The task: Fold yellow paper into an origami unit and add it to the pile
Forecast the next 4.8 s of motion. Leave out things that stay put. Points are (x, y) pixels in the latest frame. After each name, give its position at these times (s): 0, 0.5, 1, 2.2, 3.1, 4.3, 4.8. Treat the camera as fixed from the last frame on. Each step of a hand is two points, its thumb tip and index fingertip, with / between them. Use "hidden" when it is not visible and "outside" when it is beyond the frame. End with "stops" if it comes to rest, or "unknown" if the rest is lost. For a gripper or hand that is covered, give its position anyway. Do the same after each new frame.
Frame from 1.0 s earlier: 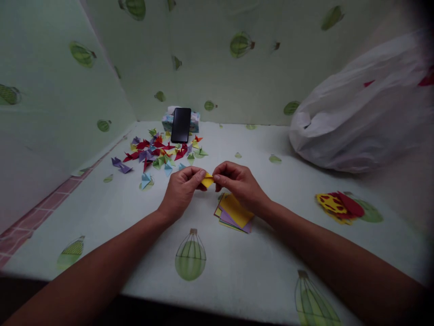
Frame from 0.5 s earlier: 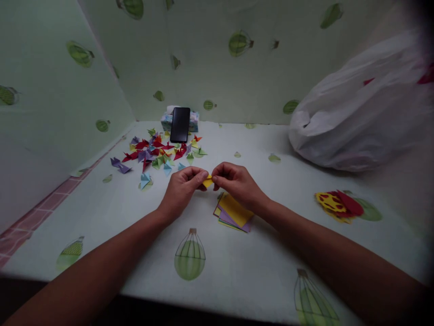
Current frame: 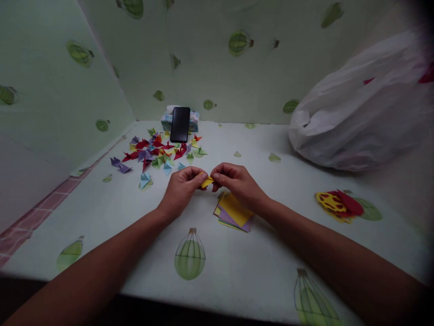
small folded yellow paper: (207, 182) (207, 183) (207, 183) (212, 174) (208, 174) (206, 173) (208, 180)
left hand: (210, 174)/(207, 178) (209, 174)/(208, 178) (210, 174)/(210, 179) (211, 179)/(209, 170) (210, 175)/(203, 178) (210, 177)/(206, 168) (212, 181)/(207, 173)
right hand: (211, 175)/(211, 180) (210, 179)/(213, 181) (212, 179)/(215, 183) (214, 170)/(220, 175) (211, 177)/(216, 181) (209, 178)/(215, 181) (212, 178)/(210, 172)

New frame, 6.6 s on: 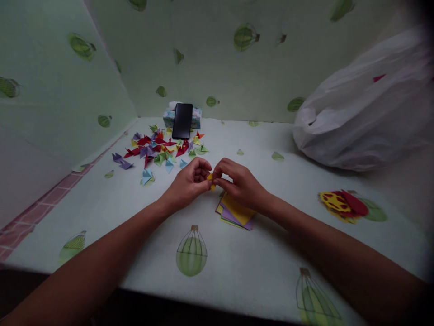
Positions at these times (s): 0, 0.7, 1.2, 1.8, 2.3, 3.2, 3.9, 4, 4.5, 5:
left hand: (218, 183)/(210, 171) (216, 181)/(212, 177) (214, 180)/(211, 175) (216, 183)/(211, 177) (214, 175)/(207, 170) (214, 174)/(209, 175) (215, 177)/(207, 178) stops
right hand: (214, 179)/(216, 184) (215, 179)/(217, 183) (216, 178)/(216, 180) (216, 176)/(217, 179) (215, 172)/(217, 171) (213, 175)/(220, 180) stops

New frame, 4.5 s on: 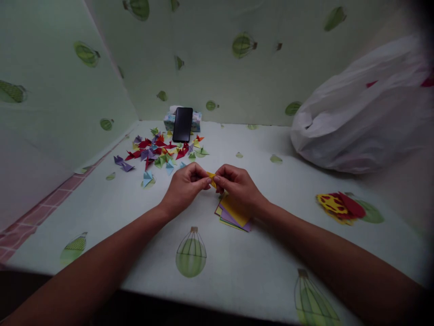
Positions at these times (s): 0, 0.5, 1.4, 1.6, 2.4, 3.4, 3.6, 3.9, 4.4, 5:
right hand: (213, 178)/(218, 184) (214, 178)/(219, 186) (210, 181)/(217, 185) (211, 181)/(215, 184) (212, 179)/(218, 182) (217, 173)/(221, 170) (213, 176)/(217, 179) (213, 176)/(219, 184) (213, 176)/(218, 184) (208, 180)/(214, 183)

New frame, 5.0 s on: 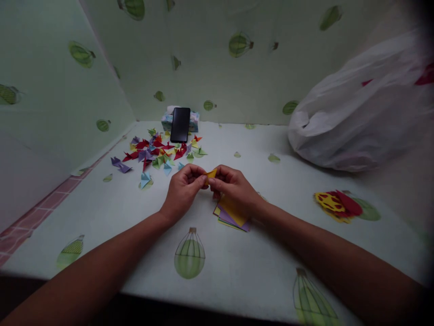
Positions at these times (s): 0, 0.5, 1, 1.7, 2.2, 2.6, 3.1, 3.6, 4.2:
small folded yellow paper: (212, 175) (210, 175) (215, 177) (214, 174) (213, 174) (211, 176) (211, 182) (212, 186) (208, 176)
left hand: (209, 176)/(204, 175) (209, 176)/(202, 176) (211, 180)/(207, 181) (210, 179)/(208, 184) (213, 178)/(207, 180) (210, 178)/(207, 179) (211, 180)/(209, 181) (213, 178)/(211, 185) (208, 174)/(205, 178)
right hand: (206, 180)/(212, 183) (209, 178)/(212, 182) (209, 178)/(216, 185) (209, 178)/(216, 184) (210, 176)/(212, 181) stops

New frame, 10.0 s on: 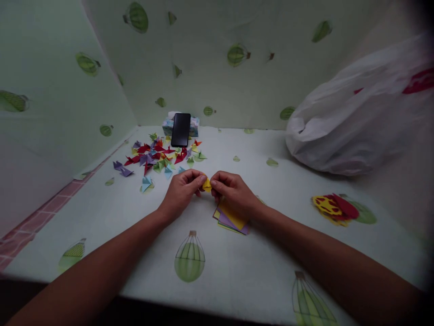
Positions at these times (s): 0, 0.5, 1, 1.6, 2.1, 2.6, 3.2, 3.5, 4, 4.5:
small folded yellow paper: (207, 185) (208, 179) (210, 183) (210, 187) (209, 188) (209, 186) (210, 187) (209, 186) (210, 181) (212, 178)
left hand: (208, 176)/(206, 182) (208, 178)/(204, 179) (212, 180)/(207, 181) (212, 181)/(208, 186) (209, 180)/(207, 187) (209, 178)/(208, 185) (210, 179)/(209, 183) stops
right hand: (210, 182)/(213, 190) (210, 181)/(214, 185) (212, 180)/(214, 187) (212, 184)/(213, 186) (214, 185)/(211, 189) (215, 184)/(213, 185) (211, 178)/(214, 185) (209, 181)/(212, 187) (209, 183)/(213, 183) (211, 180)/(217, 179)

